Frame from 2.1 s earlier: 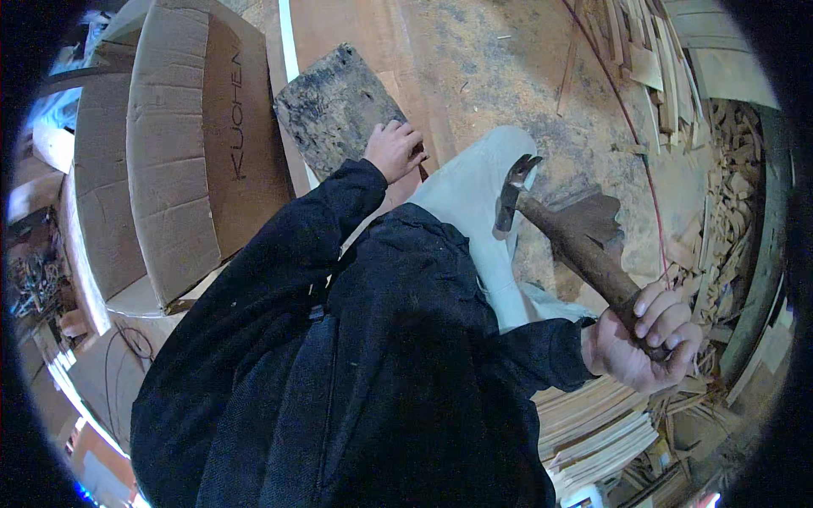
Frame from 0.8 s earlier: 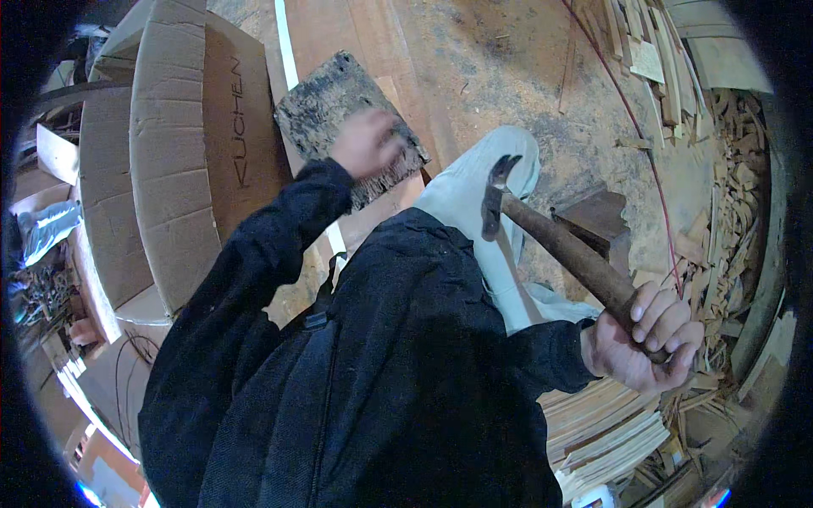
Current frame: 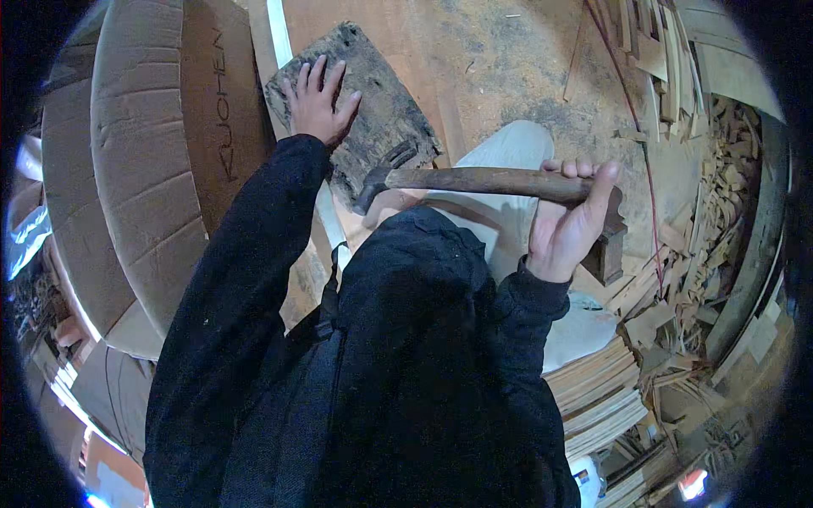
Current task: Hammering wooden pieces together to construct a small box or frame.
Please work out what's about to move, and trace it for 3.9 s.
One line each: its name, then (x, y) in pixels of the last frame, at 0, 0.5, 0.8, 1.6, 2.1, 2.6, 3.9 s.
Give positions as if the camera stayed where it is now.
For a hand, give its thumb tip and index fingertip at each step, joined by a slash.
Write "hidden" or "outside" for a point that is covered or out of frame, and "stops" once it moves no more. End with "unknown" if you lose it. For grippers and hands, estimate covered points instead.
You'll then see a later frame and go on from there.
claw hammer with wooden handle: (480, 182) (473, 170) (477, 169) (396, 169) (473, 233) (475, 180) (353, 70)
left hand: (358, 95)/(345, 63) (358, 95)/(345, 63) (358, 95)/(344, 64) (365, 93)/(351, 60) (361, 104)/(356, 74) (365, 104)/(355, 71) (326, 73)/(308, 50)
right hand: (602, 170)/(598, 176) (606, 158)/(601, 172) (610, 161)/(605, 177) (458, 212)/(459, 212) (545, 335)/(568, 319) (585, 196)/(583, 203) outside

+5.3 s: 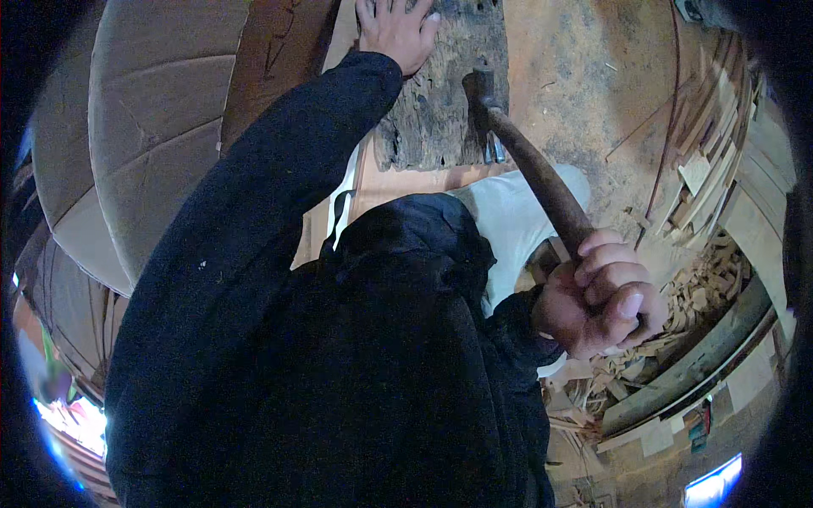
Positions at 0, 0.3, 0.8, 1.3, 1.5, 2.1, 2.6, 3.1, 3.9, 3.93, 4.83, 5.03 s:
claw hammer with wooden handle: (541, 180) (530, 194) (551, 178) (562, 184) (568, 197) (592, 217) (560, 223) (575, 225) (527, 238) (521, 236) (509, 232) (543, 237)
weathered dark square wooden board: (441, 70) (441, 73) (441, 73) (439, 71) (443, 73) (442, 76) (443, 76) (450, 83) stops
left hand: (434, 16)/outside (435, 17)/outside (434, 17)/outside (435, 18)/outside (438, 18)/outside (429, 15)/outside (435, 14)/outside (451, 26)/outside stops
right hand: (629, 313)/(614, 296) (601, 356)/(583, 345) (659, 290)/(631, 293) (652, 317)/(645, 302) (633, 335)/(640, 321) (622, 305)/(623, 307) (508, 299)/(529, 316) (600, 294)/(600, 306) (455, 313)/(478, 326) (445, 313)/(468, 323) (418, 269)/(445, 288) (507, 285)/(528, 296)

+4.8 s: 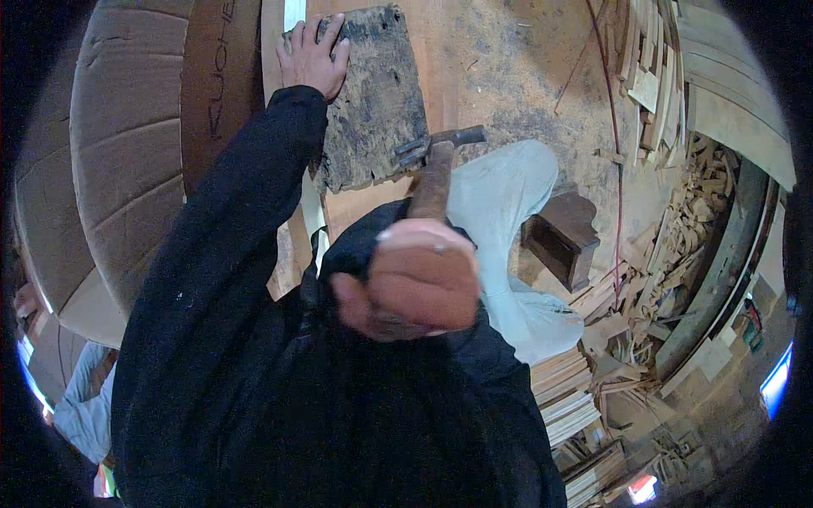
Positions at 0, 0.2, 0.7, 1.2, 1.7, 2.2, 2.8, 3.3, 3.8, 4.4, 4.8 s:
claw hammer with wooden handle: (431, 197) (470, 186) (502, 167) (480, 179) (456, 186) (467, 181) (510, 167) (652, 261) (666, 275) (486, 78) (455, 35)
weathered dark square wooden board: (365, 97) (361, 97) (362, 96) (361, 98) (361, 96) (362, 99) (362, 98) (353, 98) (350, 66) stops
left hand: (344, 42)/(340, 15) (342, 43)/(338, 16) (340, 44)/(339, 17) (344, 42)/(340, 15) (347, 41)/(344, 13) (354, 43)/(357, 17) (355, 43)/(357, 17) (307, 68)/(271, 56) (302, 69)/(274, 70) (377, 46)/(369, 17) (380, 47)/(371, 19)
right hand: (351, 270)/(384, 281) (452, 254)/(483, 257) (615, 205)/(614, 216) (458, 249)/(486, 265) (409, 263)/(436, 281) (474, 251)/(503, 260) (614, 206)/(609, 209) (704, 430)/(707, 420) (730, 411)/(723, 399) (529, 8)/(551, 17) outside

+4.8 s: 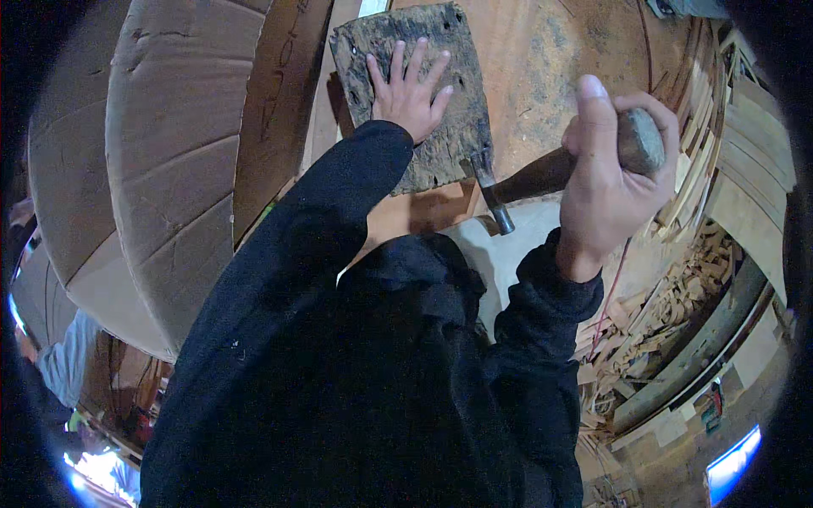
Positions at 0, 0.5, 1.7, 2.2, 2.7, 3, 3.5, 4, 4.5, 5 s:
claw hammer with wooden handle: (546, 173) (544, 127) (586, 173) (583, 104) (569, 90) (575, 122) (592, 161) (591, 139) (595, 168) (591, 178)
right hand: (587, 88)/(612, 103) (600, 38)/(620, 56) (671, 144)/(662, 154) (655, 23)/(644, 23) outside/(609, 12) (656, 60)/(644, 65) (674, 140)/(669, 149) (662, 89)/(658, 106) (675, 178)/(676, 181) (659, 206)/(665, 210)

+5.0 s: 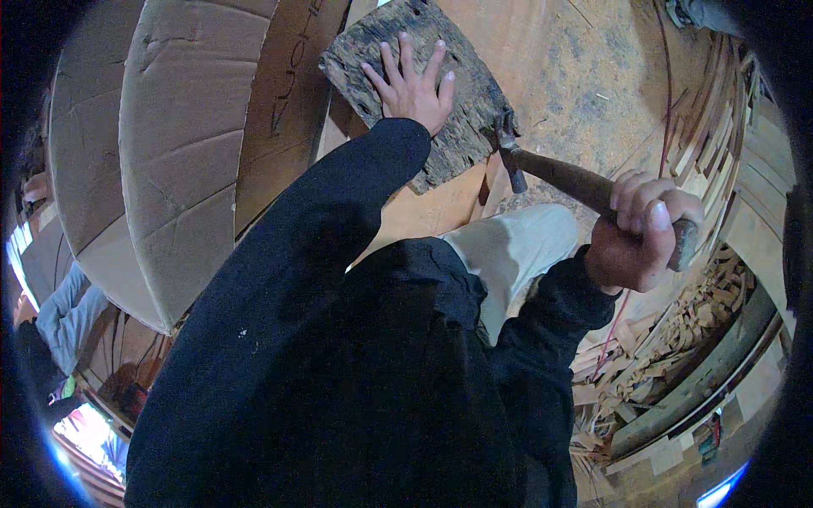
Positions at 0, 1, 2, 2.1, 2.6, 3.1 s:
claw hammer with wooden handle: (578, 184) (578, 229) (565, 363) (552, 379) (518, 352) (529, 304)
right hand: (650, 216)/(659, 221) (635, 261)/(640, 267) (579, 448)/(577, 440) (562, 454)/(564, 445) (536, 383)/(539, 380) (518, 352)/(518, 358)

